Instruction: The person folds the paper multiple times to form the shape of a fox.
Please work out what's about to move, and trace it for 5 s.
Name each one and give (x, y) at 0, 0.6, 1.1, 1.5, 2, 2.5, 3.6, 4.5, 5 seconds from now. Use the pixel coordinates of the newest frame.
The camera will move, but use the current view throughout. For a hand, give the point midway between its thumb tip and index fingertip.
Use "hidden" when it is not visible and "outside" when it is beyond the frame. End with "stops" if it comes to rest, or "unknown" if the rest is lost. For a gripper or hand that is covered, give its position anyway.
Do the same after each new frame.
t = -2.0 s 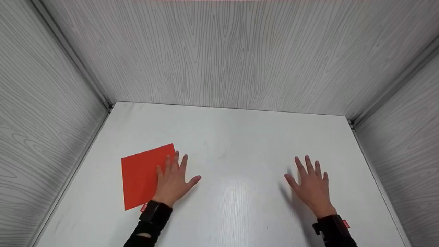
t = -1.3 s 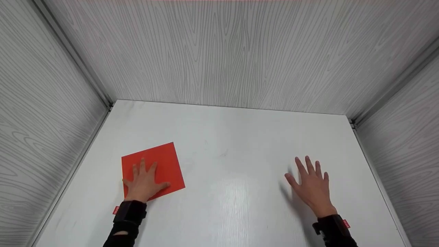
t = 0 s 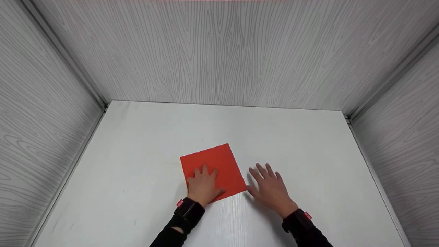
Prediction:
red origami paper: (213, 173) (223, 175) (227, 177) (230, 177) (238, 176) (244, 175) (246, 168) stops
left hand: (217, 177) (224, 179) (229, 189) (226, 186) (227, 185) (233, 183) (235, 175) stops
right hand: (246, 174) (234, 184) (242, 183) (247, 182) (252, 180) (256, 179) (257, 171) (246, 144) (242, 143)

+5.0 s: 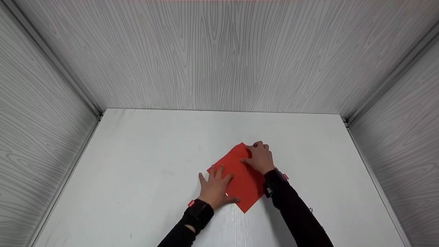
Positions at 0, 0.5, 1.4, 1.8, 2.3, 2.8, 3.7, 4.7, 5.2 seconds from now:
right hand: (240, 150) (242, 142) (245, 156) (245, 163) (245, 170) (247, 175) (247, 179) (245, 183) (243, 186)

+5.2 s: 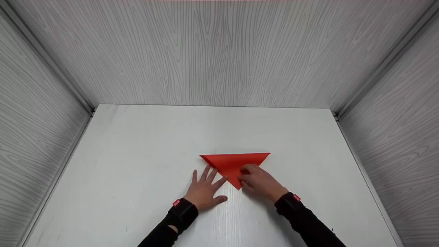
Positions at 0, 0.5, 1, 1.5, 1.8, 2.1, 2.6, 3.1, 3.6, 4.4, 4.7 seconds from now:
right hand: (237, 179) (234, 170) (233, 171) (234, 173) (234, 172) (234, 173) (234, 175) stops

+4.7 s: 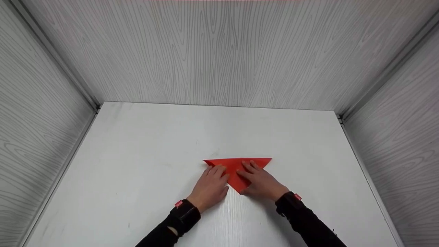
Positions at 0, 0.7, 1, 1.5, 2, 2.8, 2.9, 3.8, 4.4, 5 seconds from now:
left hand: (225, 178) (231, 170) (231, 171) (231, 172) (231, 172) (231, 171) (231, 171) (218, 169) (209, 168) (228, 170)

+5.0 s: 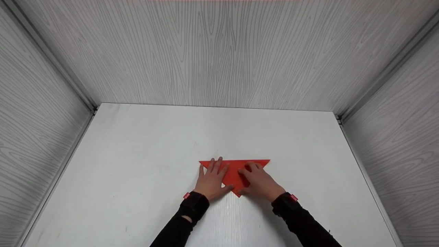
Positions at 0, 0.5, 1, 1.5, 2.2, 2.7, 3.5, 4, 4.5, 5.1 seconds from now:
right hand: (236, 178) (236, 178) (236, 176) (232, 159) (232, 157) (249, 157) (270, 156) (245, 167) stops

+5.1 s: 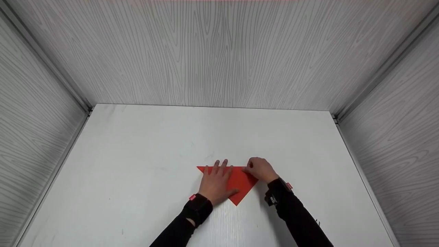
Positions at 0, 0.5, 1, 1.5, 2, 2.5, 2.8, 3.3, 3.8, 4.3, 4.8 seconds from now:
left hand: (231, 175) (220, 175) (208, 174) (202, 173) (213, 169) (221, 175) unknown

